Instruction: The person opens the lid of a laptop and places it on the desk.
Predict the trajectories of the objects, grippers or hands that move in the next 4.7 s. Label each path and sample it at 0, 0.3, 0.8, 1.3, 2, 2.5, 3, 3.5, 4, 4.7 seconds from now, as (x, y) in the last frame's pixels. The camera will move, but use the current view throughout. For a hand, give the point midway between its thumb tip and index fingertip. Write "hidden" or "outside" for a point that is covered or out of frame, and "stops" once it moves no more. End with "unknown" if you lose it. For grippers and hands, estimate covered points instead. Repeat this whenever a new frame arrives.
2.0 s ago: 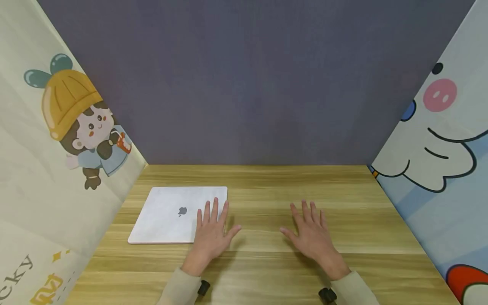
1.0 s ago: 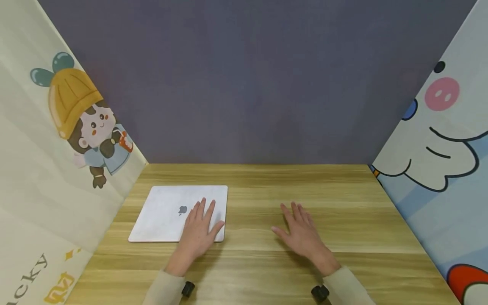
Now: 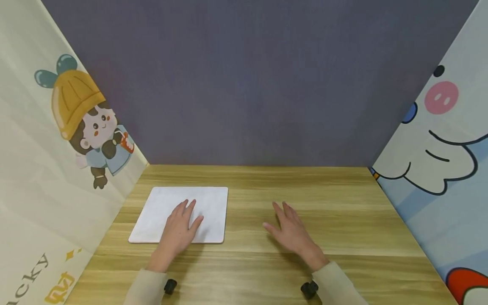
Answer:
left hand: (199, 210) (193, 208) (183, 207) (171, 208) (160, 206) (155, 207) (149, 208) stops
right hand: (272, 214) (267, 213) (259, 211) (254, 211) (248, 209) (242, 208) (237, 209) (230, 209) (226, 208) (222, 206)

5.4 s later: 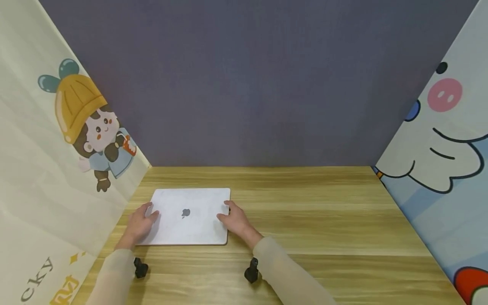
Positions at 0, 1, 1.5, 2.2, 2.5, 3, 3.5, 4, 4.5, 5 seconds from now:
silver Apple laptop: (185, 215) (187, 216) (190, 217) (204, 217) (212, 216) (227, 215) (241, 216) (253, 216) (258, 216) (259, 216)
left hand: (153, 208) (154, 208) (155, 212) (167, 214) (175, 213) (189, 211) (203, 213) (215, 213) (221, 212) (223, 213)
right hand: (223, 209) (228, 210) (234, 214) (247, 211) (255, 211) (267, 209) (280, 210) (292, 210) (296, 211) (297, 212)

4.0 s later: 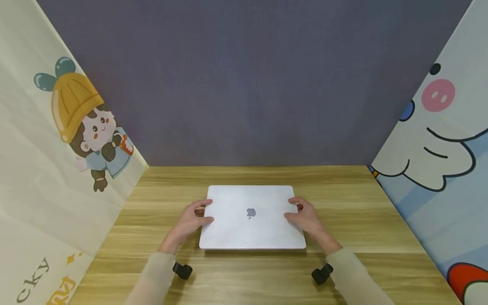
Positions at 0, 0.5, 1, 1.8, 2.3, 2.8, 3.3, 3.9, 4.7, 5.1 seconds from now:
silver Apple laptop: (252, 215) (256, 215) (257, 215) (258, 220) stops
left hand: (214, 212) (219, 211) (221, 212) (223, 217) (224, 218) (224, 218) (224, 220) (223, 224) (225, 232) (225, 237)
right hand: (289, 209) (294, 210) (294, 211) (295, 215) (295, 217) (296, 218) (296, 220) (297, 222) (297, 239) (300, 241)

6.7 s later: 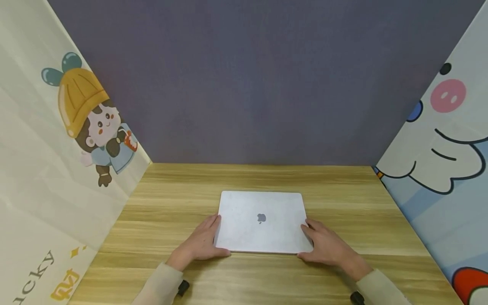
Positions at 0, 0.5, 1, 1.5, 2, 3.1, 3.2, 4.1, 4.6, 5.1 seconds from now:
right hand: (303, 242) (303, 242) (304, 241) (305, 241) (306, 237) (308, 227) (308, 226) (308, 214) (308, 210) (308, 204)

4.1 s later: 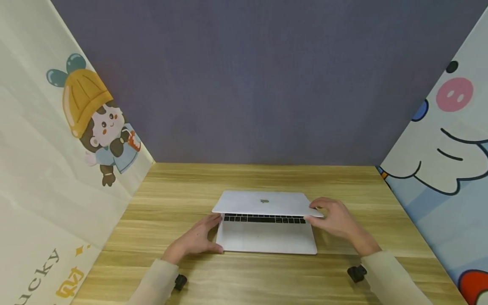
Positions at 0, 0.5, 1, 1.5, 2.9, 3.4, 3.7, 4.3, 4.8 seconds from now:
right hand: (310, 214) (310, 210) (310, 204) (309, 199) (309, 191) (310, 186) (309, 183) (311, 185) (310, 175)

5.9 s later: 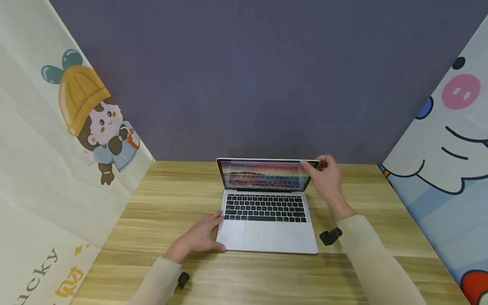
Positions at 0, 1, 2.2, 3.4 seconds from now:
right hand: (313, 163) (311, 155) (309, 150) (306, 142)

